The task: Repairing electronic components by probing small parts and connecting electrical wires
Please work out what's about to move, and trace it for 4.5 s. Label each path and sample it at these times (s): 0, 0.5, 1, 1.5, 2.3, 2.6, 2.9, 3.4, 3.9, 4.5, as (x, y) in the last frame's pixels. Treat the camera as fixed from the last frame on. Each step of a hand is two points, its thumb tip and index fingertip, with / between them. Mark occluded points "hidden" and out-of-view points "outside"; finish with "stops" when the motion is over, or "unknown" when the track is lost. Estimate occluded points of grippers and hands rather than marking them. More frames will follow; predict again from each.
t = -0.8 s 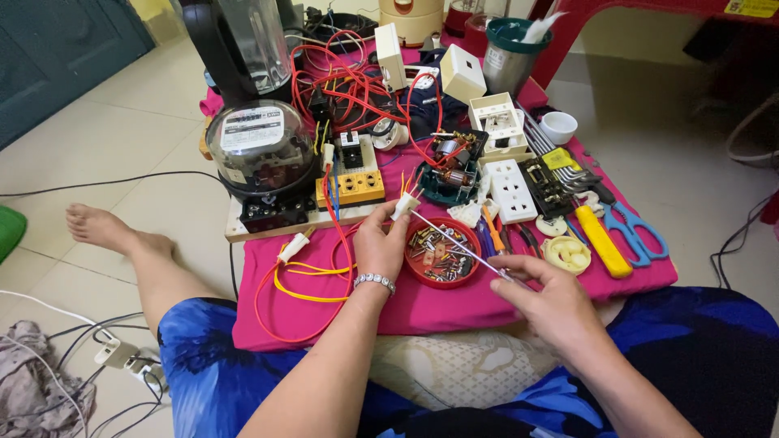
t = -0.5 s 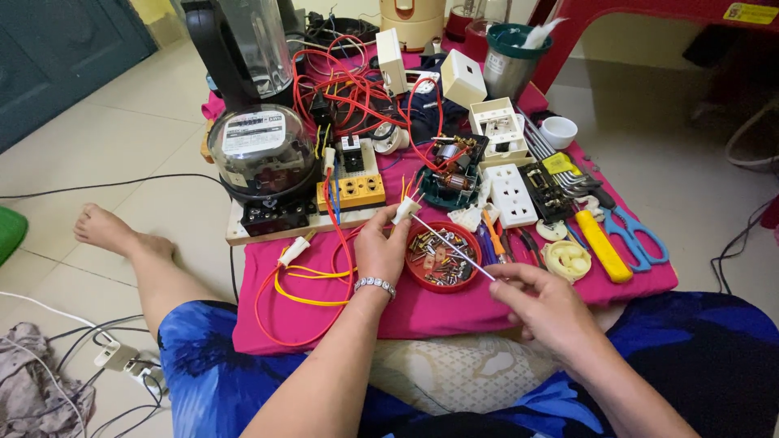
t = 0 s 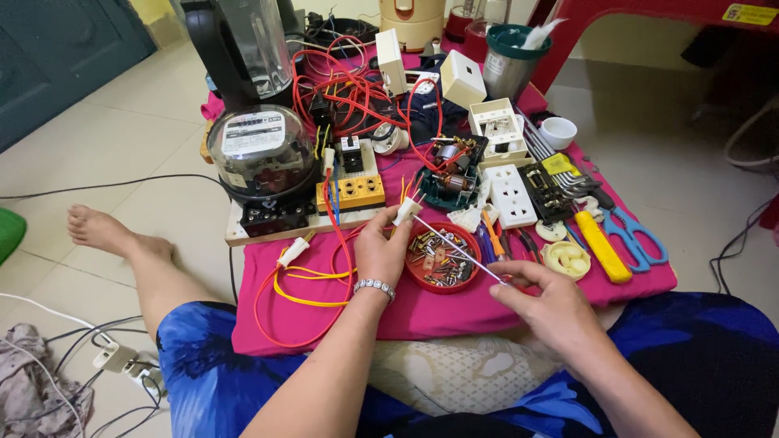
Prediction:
thin metal screwdriver: (463, 252) (463, 256) (467, 262) (463, 266) (485, 264) (480, 264) (469, 260) (471, 227) (466, 181) (463, 165)
white two-pin plug: (407, 211) (415, 214) (419, 215) (414, 219) (421, 227) (407, 217) (398, 215) (408, 214) (428, 224) (422, 210)
left hand: (409, 228)/(402, 210) (414, 225)/(411, 213) (417, 230)/(417, 216) (408, 231)/(409, 219) (420, 241)/(418, 221) (397, 224)/(402, 220) (391, 221)/(393, 222) (399, 222)/(400, 213) (440, 235)/(431, 211) (410, 221)/(415, 211)
right hand: (494, 295)/(494, 271) (503, 291)/(498, 278) (511, 299)/(500, 292) (507, 318)/(500, 294) (532, 306)/(521, 288) (525, 305)/(513, 290) (507, 306)/(500, 287) (497, 275)/(494, 262) (435, 213)/(444, 218) (442, 223)/(443, 215)

